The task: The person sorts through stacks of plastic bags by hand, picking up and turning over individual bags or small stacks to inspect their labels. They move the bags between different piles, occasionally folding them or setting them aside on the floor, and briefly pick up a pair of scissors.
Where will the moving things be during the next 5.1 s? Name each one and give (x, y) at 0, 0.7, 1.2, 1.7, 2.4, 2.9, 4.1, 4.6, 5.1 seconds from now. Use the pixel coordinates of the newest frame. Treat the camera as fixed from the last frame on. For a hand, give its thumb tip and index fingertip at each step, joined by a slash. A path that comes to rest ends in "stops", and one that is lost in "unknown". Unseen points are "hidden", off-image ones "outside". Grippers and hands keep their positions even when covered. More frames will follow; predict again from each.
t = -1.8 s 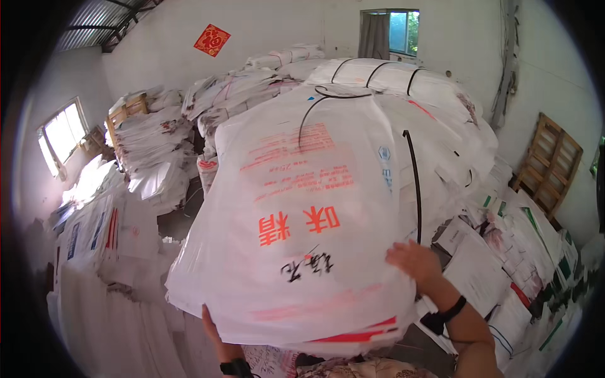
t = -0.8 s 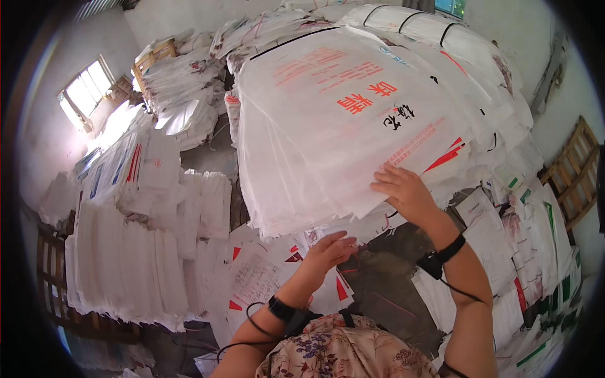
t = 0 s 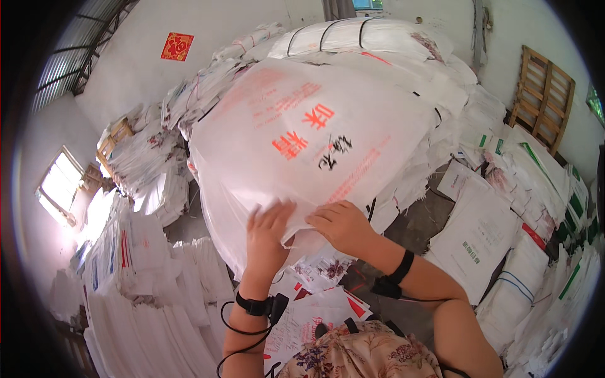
white bag with orange characters: (307, 142) (324, 177) (401, 212) (510, 324) hidden hidden hidden hidden hidden
left hand: (290, 235)/(293, 207) (325, 294)/(341, 282) (333, 264)/(346, 251) (430, 289)/(447, 291) (514, 332)/(512, 334) (537, 327)/(537, 326) (538, 320)/(536, 316) (518, 343)/(515, 337) (472, 373)/(471, 366)
right hand: (321, 230)/(311, 221) (404, 245)/(401, 236) (444, 306)/(439, 301) (478, 377)/(475, 371) unknown

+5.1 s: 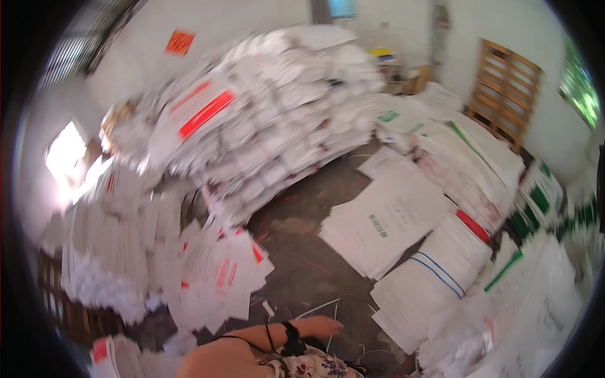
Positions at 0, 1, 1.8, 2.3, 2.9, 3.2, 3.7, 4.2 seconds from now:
white Meihua bag with red bands: (194, 109) (194, 109) (186, 110) (188, 96) (205, 106) (194, 103) (154, 214) (147, 300)
left hand: (334, 329)/(339, 323) (279, 269)/(277, 266) (260, 278)/(258, 278) (206, 184)/(201, 184) (185, 124)/(190, 127) (185, 169)/(193, 169) (201, 280)/(207, 276) (229, 369)/(229, 367)
right hand: (391, 375)/(392, 377) (306, 181)/(305, 178) (231, 128)/(229, 124) (218, 121)/(214, 121) (213, 122)/(218, 120) (200, 112)/(194, 111) (211, 211)/(205, 225) (132, 243)/(136, 243)

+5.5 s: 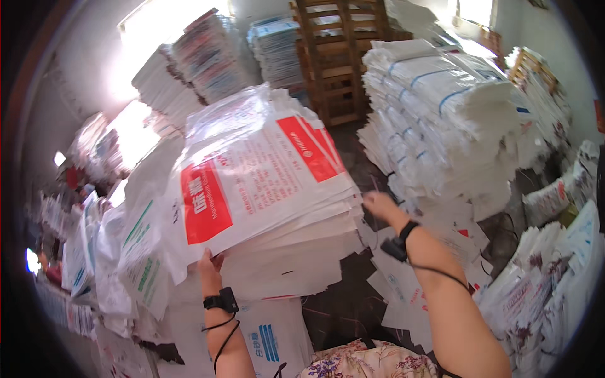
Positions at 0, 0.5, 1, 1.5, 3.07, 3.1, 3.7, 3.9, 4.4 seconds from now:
white Meihua bag with red bands: (257, 180) (336, 163) stops
white sugar bag with green round logo: hidden hidden hidden hidden hidden hidden (526, 300) (477, 317) outside
left hand: (204, 249)/(210, 246) (220, 237)/(215, 236) (451, 264)/(451, 261) (564, 261)/(566, 251) (551, 273)/(552, 266) (550, 275)/(551, 269) (479, 321)/(477, 318) (420, 373)/(418, 367) outside
right hand: (364, 200)/(364, 198) (419, 340)/(423, 337) (462, 359)/(461, 356) (515, 366)/(518, 361) unknown

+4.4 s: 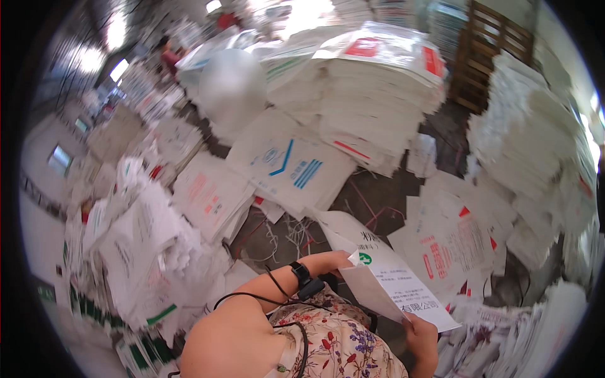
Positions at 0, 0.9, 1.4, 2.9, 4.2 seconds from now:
white sugar bag with green round logo: (383, 271) (276, 207) (243, 179) (195, 128) (198, 142)
left hand: (356, 269)/(359, 267) (254, 202)/(260, 202) (215, 192)/(221, 191) (171, 129)/(173, 128) (248, 198)/(247, 200)
right hand: (404, 323)/(404, 313) (321, 197)/(313, 193) (268, 136)/(262, 134) (179, 90)/(178, 92) (215, 159)/(211, 156)

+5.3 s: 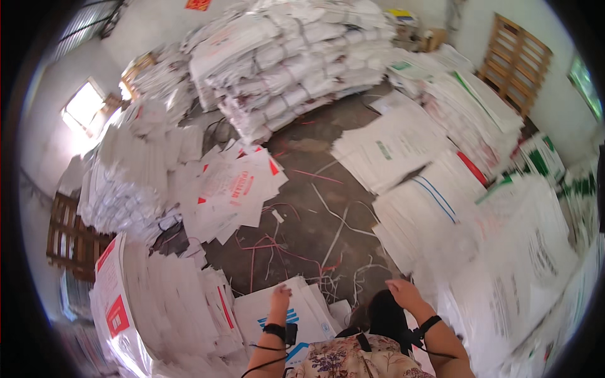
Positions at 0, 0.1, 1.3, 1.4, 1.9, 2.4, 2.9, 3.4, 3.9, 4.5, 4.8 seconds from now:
bunch of white bags with orange characters: (232, 45) (232, 45) (232, 45) (232, 45) (247, 22) (245, 37) (240, 37) (246, 33) (250, 32) (239, 33) (250, 29)
left hand: (292, 290)/(292, 286) (301, 293)/(301, 290) (251, 107)/(251, 103) (251, 90)/(251, 85) (254, 60)/(252, 54) (223, 48)/(223, 47) (222, 53)/(224, 43) (240, 67)/(243, 62) (254, 68)/(255, 66) (233, 53)/(234, 48) (252, 65)/(252, 56)
right hand: (393, 289)/(390, 285) (391, 283)/(389, 280) (293, 61)/(290, 58) (294, 56)/(292, 51) (284, 40)/(284, 38) (290, 60)/(285, 53) (284, 49)/(281, 43) (281, 46)/(279, 42) (286, 46)/(286, 47) (289, 48)/(294, 43) (280, 42)/(278, 47)

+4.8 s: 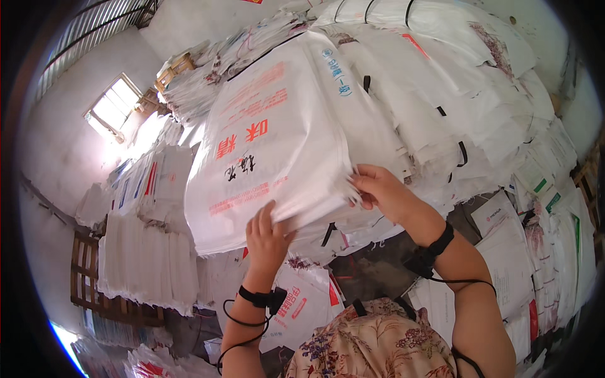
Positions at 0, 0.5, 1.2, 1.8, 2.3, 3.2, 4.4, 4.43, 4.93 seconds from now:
bunch of white bags with orange characters: (265, 146) (219, 118) (262, 149) (220, 99) (269, 130) (335, 182) outside outside hidden
left hand: (285, 224)/(281, 206) (166, 143)/(149, 125) (283, 224)/(295, 212) (171, 131)/(155, 120) (252, 190)/(244, 157) (259, 235)/(273, 229) outside outside outside
right hand: (352, 185)/(343, 181) (365, 197)/(356, 190) (338, 179)/(335, 185) (347, 194)/(341, 181) (327, 238)/(317, 208) (372, 270)/(387, 253) unknown

